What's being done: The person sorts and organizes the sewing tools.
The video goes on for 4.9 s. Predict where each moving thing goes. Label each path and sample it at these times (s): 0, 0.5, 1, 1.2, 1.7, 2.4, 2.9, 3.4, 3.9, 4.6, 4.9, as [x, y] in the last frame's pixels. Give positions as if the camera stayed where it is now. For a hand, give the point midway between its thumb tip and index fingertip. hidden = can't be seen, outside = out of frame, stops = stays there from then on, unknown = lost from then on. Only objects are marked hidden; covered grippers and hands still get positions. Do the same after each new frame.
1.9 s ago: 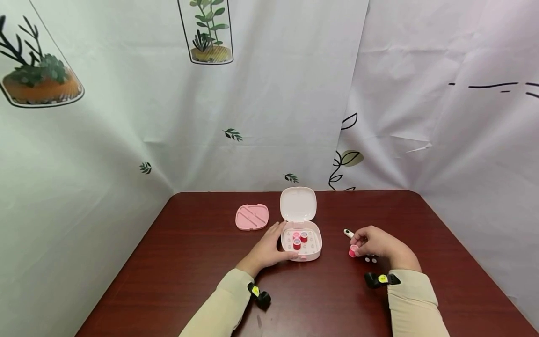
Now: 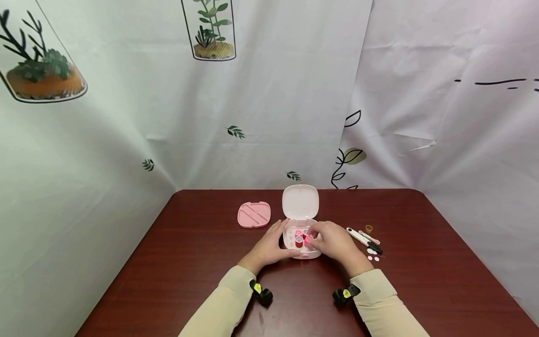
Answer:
pink divider tray: [254, 214] [254, 214] [254, 214] [254, 214] [254, 214] [254, 214] [254, 214] [261, 215] [262, 216] [268, 221] [272, 225]
right hand: [308, 242] [306, 244] [305, 243] [307, 241] [309, 232] [304, 240] stops

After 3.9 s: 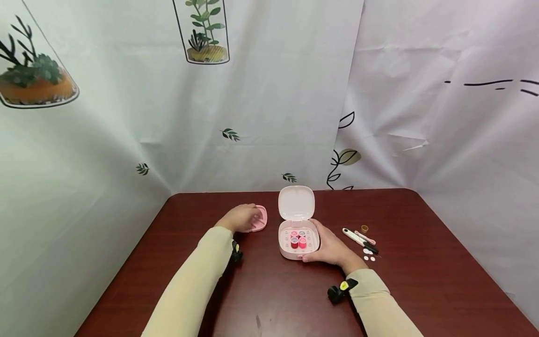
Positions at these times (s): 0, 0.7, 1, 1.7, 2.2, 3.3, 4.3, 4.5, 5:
pink divider tray: [258, 218] [264, 223] [268, 227] [286, 237] [297, 237] [307, 236] [298, 236] stops
left hand: [251, 225] [260, 229] [265, 234] [282, 241] [292, 242] [300, 243] [287, 230] [286, 233] [290, 237]

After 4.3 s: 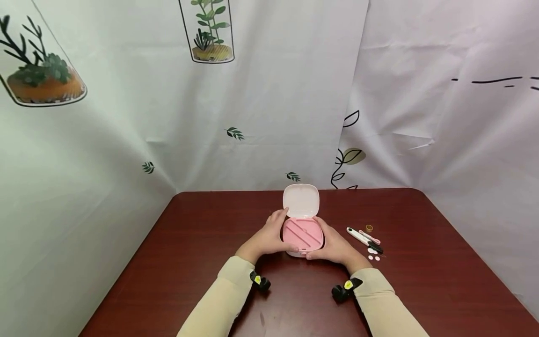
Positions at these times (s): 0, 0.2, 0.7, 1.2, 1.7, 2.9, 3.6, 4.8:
white thread snips with black cap: [365, 241] [365, 241] [365, 241] [361, 238] [358, 235] [341, 226] [309, 227] [297, 229]
right hand: [306, 238] [305, 238] [306, 237] [346, 224] [358, 236] [339, 229] [304, 228] [296, 234]

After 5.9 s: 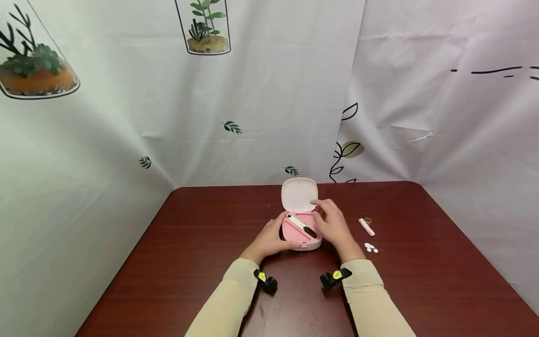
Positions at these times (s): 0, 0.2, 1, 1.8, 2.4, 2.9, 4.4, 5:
pale pink needle case: [366, 227] [366, 227] [364, 224] [337, 212] [317, 214] [306, 221] stops
right hand: [310, 209] [330, 209] [369, 225] [341, 216] [318, 216] [307, 221] [351, 207] [368, 221]

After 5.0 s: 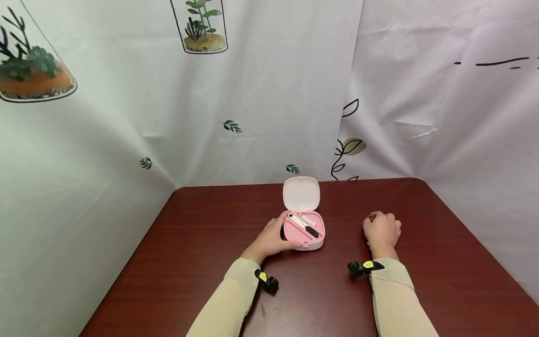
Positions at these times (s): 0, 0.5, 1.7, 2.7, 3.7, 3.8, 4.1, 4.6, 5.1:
gold thimble ring: [371, 217] [360, 212] [314, 216] [308, 214] stops
right hand: [371, 219] [356, 210] [311, 217] [309, 217] [309, 216] [312, 215] [331, 215] [365, 237] [376, 247]

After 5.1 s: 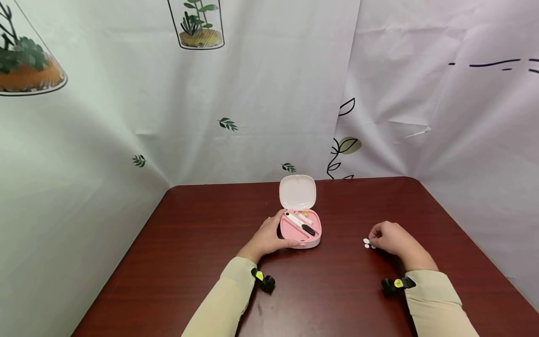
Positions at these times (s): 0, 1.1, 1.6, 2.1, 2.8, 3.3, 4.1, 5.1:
pair of small white buttons: [368, 241] [329, 222] [308, 223] [286, 224] hidden hidden [285, 224] [285, 224]
right hand: [371, 245] [330, 224] [300, 222] [286, 227] [287, 227] [285, 224] [297, 208] [291, 235]

